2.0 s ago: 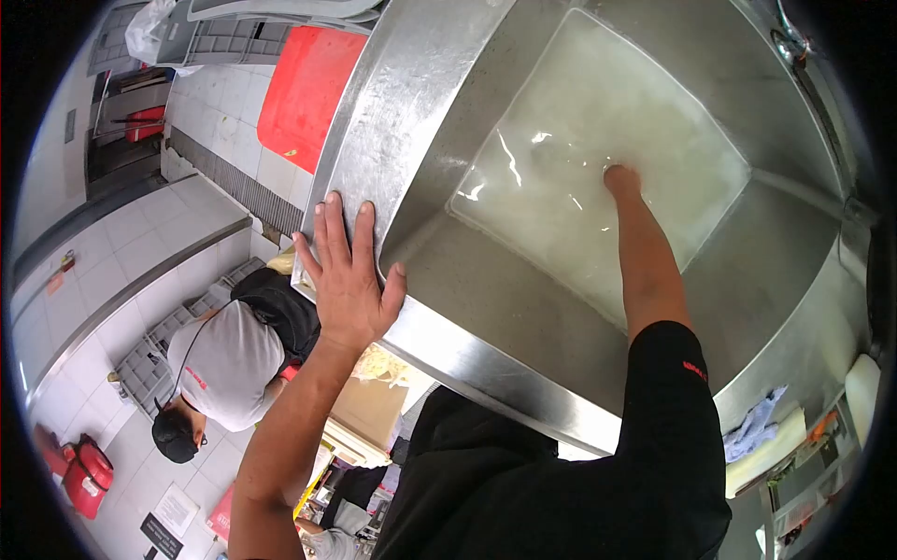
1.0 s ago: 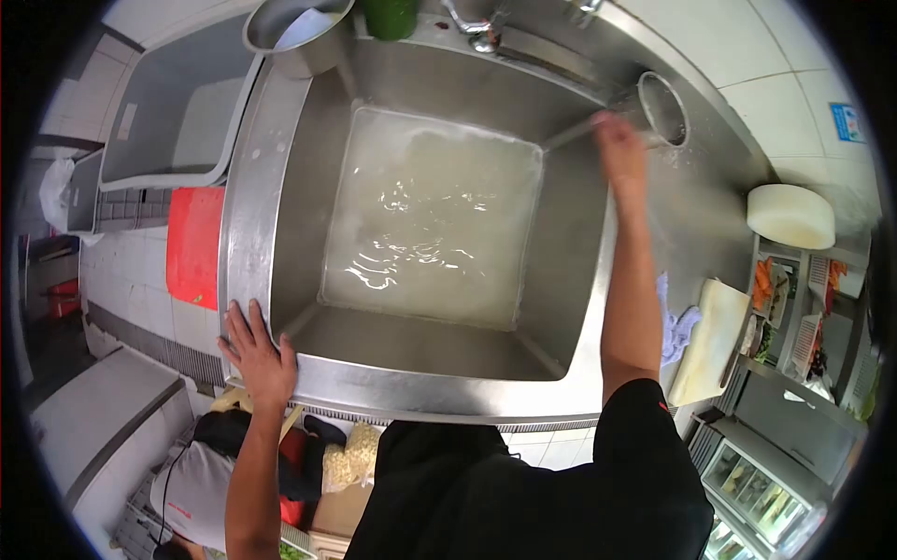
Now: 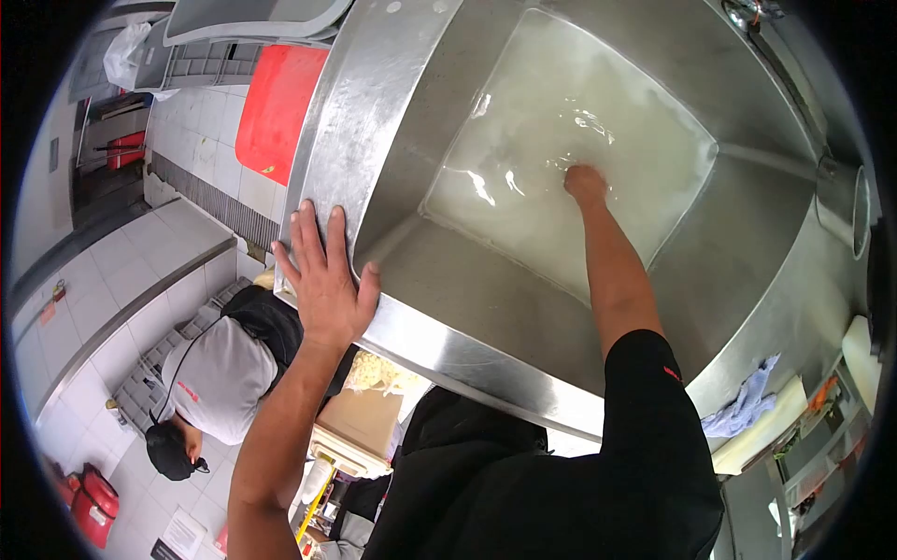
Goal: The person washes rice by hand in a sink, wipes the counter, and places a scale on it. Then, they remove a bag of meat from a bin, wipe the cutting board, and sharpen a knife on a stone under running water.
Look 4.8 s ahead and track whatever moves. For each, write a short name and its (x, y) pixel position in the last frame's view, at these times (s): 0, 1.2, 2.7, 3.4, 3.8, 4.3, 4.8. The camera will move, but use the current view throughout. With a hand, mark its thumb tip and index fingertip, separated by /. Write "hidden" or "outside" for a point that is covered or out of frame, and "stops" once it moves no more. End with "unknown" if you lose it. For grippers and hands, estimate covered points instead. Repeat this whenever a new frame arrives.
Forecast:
right hand: (572, 176)/(573, 178) (613, 138)/(619, 138) (537, 220)/(532, 194) (644, 112)/(658, 119) (541, 67)/(555, 53) (491, 162)/(486, 145) (606, 228)/(610, 212)

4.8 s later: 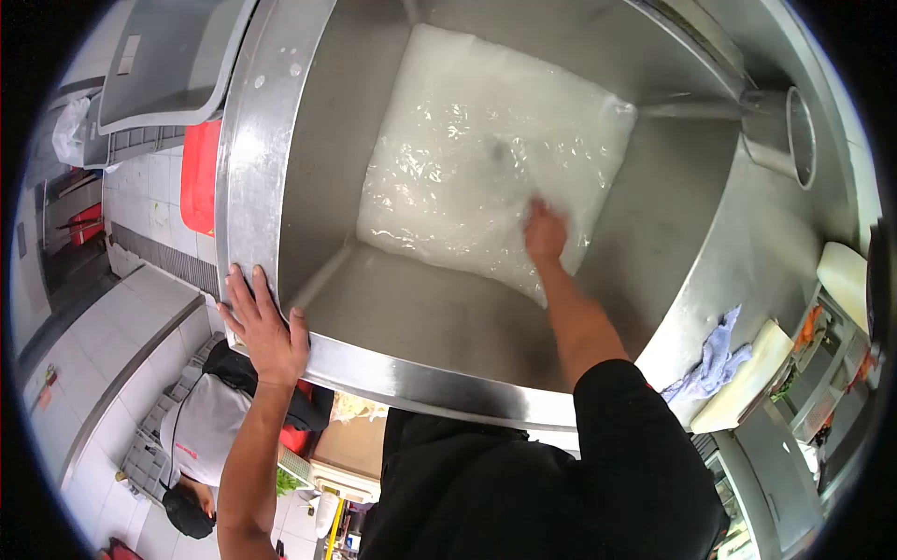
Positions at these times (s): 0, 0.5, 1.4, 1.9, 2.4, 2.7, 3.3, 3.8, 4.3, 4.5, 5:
right hand: (533, 220)/(535, 203) (392, 164)/(395, 154) (555, 214)/(564, 212) (417, 104)/(438, 83) (500, 246)/(490, 231) (559, 177)/(563, 164) (475, 163)/(472, 144) (532, 157)/(540, 138) (522, 248)/(539, 241) (509, 261)/(519, 257) (667, 130)/(667, 120)

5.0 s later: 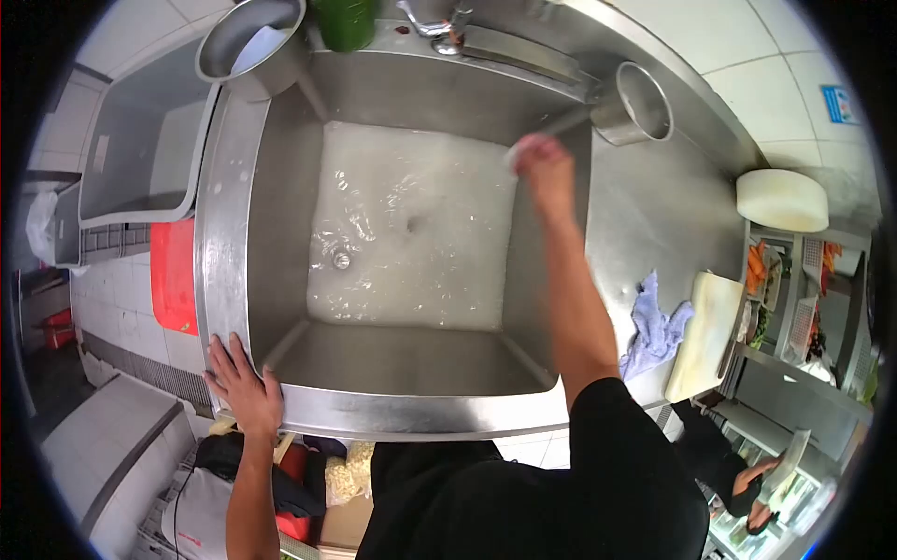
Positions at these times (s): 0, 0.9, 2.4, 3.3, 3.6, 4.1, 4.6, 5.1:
round metal drain stopper: (341, 258) (341, 258) hidden hidden hidden (407, 220) (394, 266) (227, 174)
right hand: (524, 153)/(521, 145) (371, 197)/(398, 180) (476, 209)/(490, 197) (376, 276)/(367, 261) (397, 228)/(398, 210) (406, 224)/(411, 203) (387, 248)/(388, 250) (240, 177)/(236, 149)

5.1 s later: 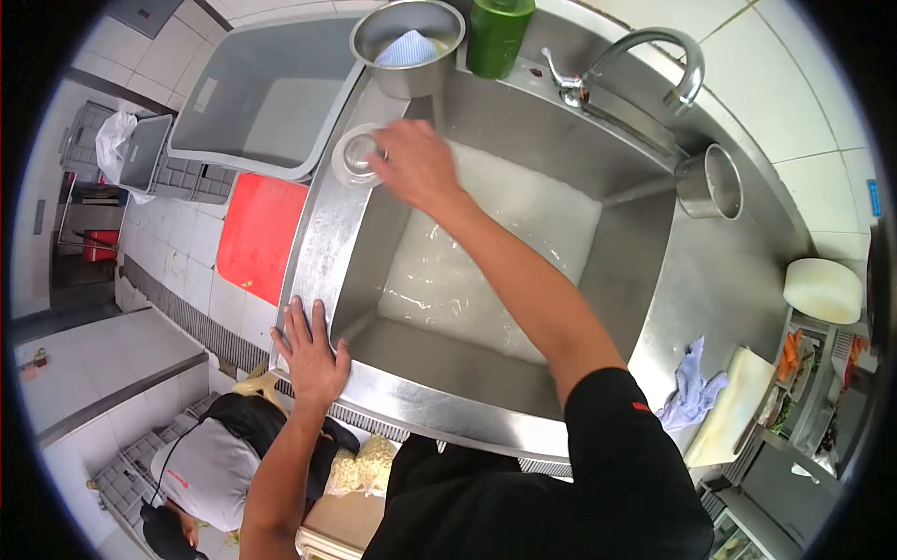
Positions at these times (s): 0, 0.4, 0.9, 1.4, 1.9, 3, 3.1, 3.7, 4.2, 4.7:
left hand: (341, 344)/(314, 304) (342, 344)/(314, 305) (500, 177)/(521, 177) (536, 94)/(560, 98) (599, 158)/(612, 175) (601, 90)/(633, 115) (619, 112)/(644, 145) (555, 73)/(559, 84) (478, 319)/(470, 316) (450, 304)/(458, 293)
right hand: (376, 160)/(378, 134) (514, 97)/(521, 92) (582, 149)/(564, 146) (608, 113)/(585, 105) (599, 151)/(583, 153) (624, 113)/(607, 109) (622, 120)/(605, 131) (599, 124)/(593, 136) (551, 339)/(548, 348) (667, 396)/(685, 397)

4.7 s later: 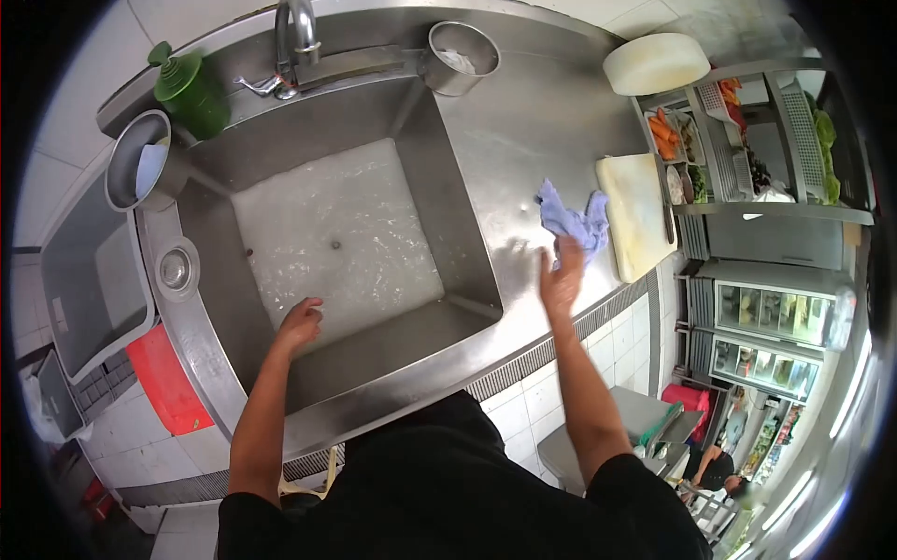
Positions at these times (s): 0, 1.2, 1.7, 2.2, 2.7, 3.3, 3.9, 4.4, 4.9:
lavender cleaning cloth: (575, 224) (541, 289) (276, 434) (542, 233) (536, 94) (614, 194) (560, 190) (439, 380) (499, 363)
left hand: (319, 318)/(321, 303) (561, 327)/(560, 306) (261, 433)/(249, 428) (567, 253)/(562, 217) (576, 113)/(570, 91) (633, 226)/(636, 213) (597, 218)/(586, 196) (451, 403)/(461, 388) (528, 359)/(505, 335)
right hand: (541, 252)/(559, 241) (581, 344)/(580, 333) (581, 398)/(575, 395) (603, 364)/(597, 361) (579, 426)/(572, 427) (583, 412)/(576, 411) (572, 420)/(565, 420) (572, 390)/(565, 388) (579, 407)/(572, 405)

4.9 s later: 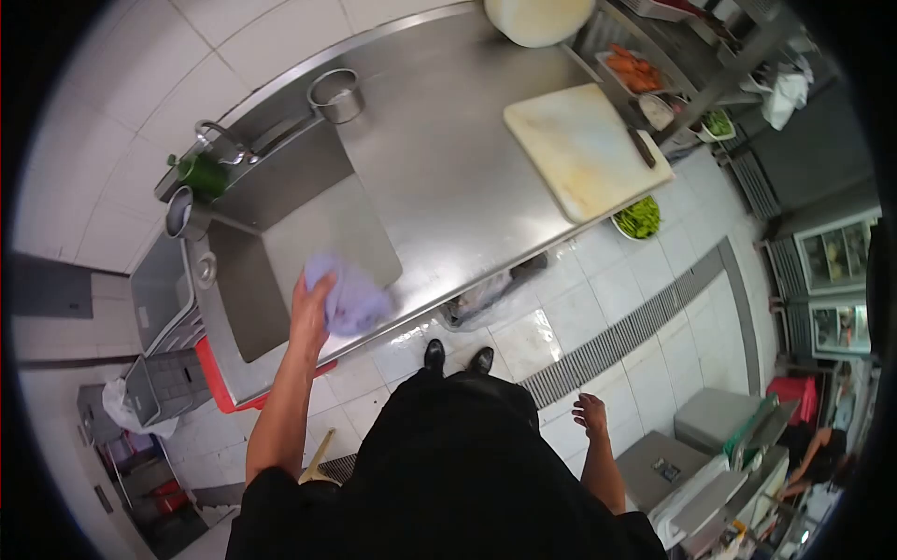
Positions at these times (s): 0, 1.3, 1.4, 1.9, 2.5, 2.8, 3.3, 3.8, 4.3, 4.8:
lavender cleaning cloth: (348, 295) (455, 212) (458, 205) (616, 131) outside outside stops
left hand: (330, 274)/(326, 262) (486, 276)/(472, 265) (466, 225)/(452, 213) (623, 172)/(604, 147) (584, 240)/(561, 239) (545, 196)/(519, 194) unknown
right hand: (581, 395)/(578, 395) (664, 288)/(660, 290) (655, 271)/(651, 272) (616, 110)/(606, 114) outside outside unknown

